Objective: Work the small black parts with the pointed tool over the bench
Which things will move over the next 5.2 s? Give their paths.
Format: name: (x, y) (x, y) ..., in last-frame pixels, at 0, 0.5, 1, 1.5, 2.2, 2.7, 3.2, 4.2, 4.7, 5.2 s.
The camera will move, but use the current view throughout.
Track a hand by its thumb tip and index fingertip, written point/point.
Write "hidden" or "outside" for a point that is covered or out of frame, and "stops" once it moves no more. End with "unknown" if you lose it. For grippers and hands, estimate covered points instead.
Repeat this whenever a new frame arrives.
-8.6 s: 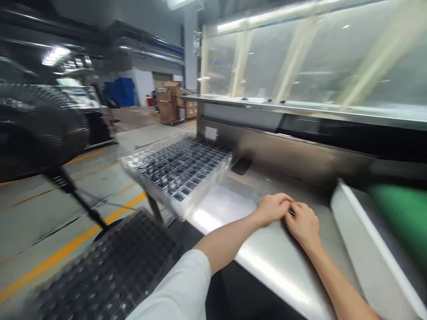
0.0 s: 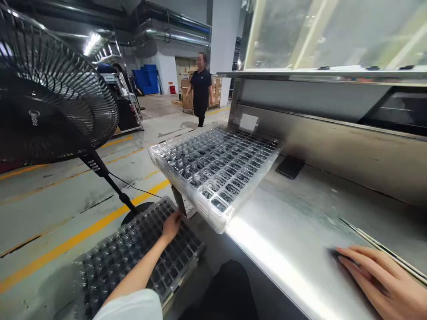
pointed craft knife: (380, 248) (408, 260) (384, 254) outside outside outside outside outside (426, 261) (426, 260)
small black plastic part: hidden (354, 253) hidden hidden hidden (420, 261) (418, 256) (408, 234) stops
left hand: (178, 217)/(183, 216) (278, 296)/(289, 296) (358, 250)/(343, 240) (373, 248)/(370, 243) (424, 257)/(423, 250) outside (418, 260)/(424, 253) (416, 237)/(401, 228) (412, 234)/(400, 227) (412, 234)/(403, 229)
right hand: (346, 263)/(335, 251) (404, 257)/(382, 250) (391, 257)/(385, 257) outside/(426, 241) (420, 262)/(416, 260) (421, 264)/(417, 267) (420, 260)/(410, 261) outside/(410, 271) stops

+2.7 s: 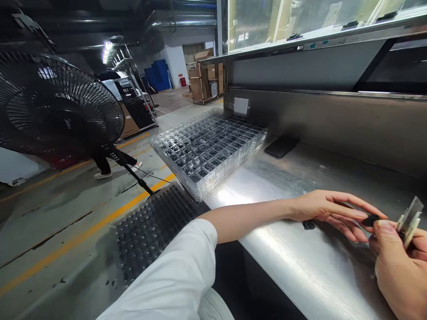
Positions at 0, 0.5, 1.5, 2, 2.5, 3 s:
pointed craft knife: (408, 222) (407, 219) (376, 219) (372, 217) (372, 217) (367, 218)
small black plastic part: (371, 220) (373, 216) (355, 195) (354, 194) stops
left hand: (370, 221)/(401, 221) (367, 218)/(381, 214) (358, 195)/(354, 190) (357, 193)/(353, 190) stops
right hand: (372, 222)/(374, 227) (369, 217)/(370, 223) (380, 217)/(363, 229) (380, 217)/(362, 228) (379, 217)/(364, 230) (374, 216)/(361, 229)

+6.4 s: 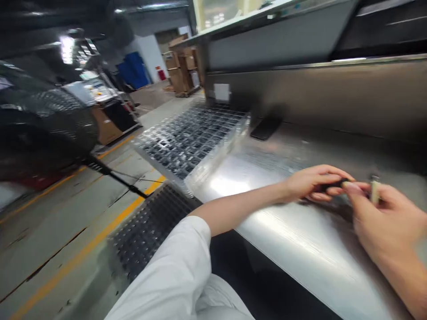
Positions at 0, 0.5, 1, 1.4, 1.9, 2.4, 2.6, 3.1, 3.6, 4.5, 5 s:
pointed craft knife: (374, 191) (354, 184) (361, 187) (354, 190) (354, 190) (358, 189) (352, 191) (371, 188) (364, 185) (351, 188) (348, 184)
small black plastic part: (342, 183) (333, 170) (333, 167) (332, 167) (333, 167) (333, 167) (331, 167) (328, 166) hidden hidden hidden
left hand: (347, 182)/(352, 181) (338, 165)/(332, 166) (333, 162)/(331, 162) (333, 162)/(330, 162) (334, 162)/(329, 162) (335, 162)/(329, 162) (334, 162)/(329, 161) (329, 159)/(327, 161) (341, 164)/(328, 167) (267, 99)/(263, 99) (196, 120)/(198, 118)
right hand: (342, 182)/(345, 187) (357, 182)/(345, 199) (358, 182)/(351, 202) (350, 183)/(347, 202) (351, 183)/(350, 203) (354, 182)/(350, 202) (350, 182)/(349, 204) (372, 180)/(357, 201) (368, 182)/(350, 200) (353, 185)/(338, 197) (346, 182)/(337, 196)

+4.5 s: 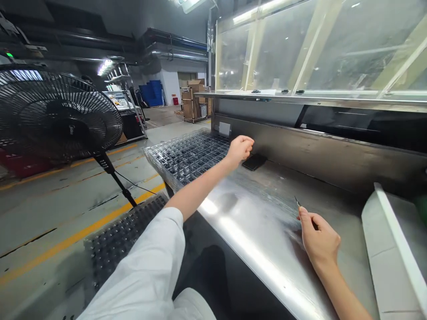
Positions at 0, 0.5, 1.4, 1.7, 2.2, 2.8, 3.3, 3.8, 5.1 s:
pointed craft knife: (302, 212) (301, 209) (299, 207) (296, 206) (293, 207) (291, 208) (291, 208) (290, 208) (288, 208)
left hand: (254, 143)/(252, 142) (202, 144)/(204, 143) unknown
right hand: (301, 207)/(297, 220) (298, 205)/(296, 219) (295, 209)/(297, 218) (294, 208)/(295, 218) (292, 209)/(293, 219) (290, 209)/(291, 219) (289, 209)/(290, 220) (288, 209)/(289, 220) (287, 208)/(286, 220)

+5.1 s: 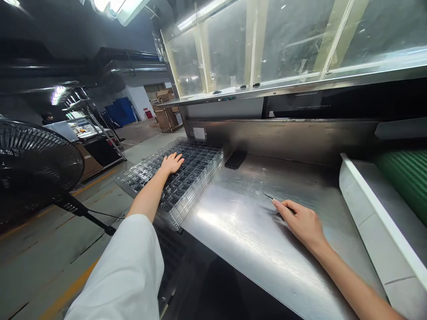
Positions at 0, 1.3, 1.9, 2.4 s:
left hand: (183, 158)/(181, 154) (194, 160)/(192, 156) (193, 161)/(191, 157) (206, 161)/(205, 154)

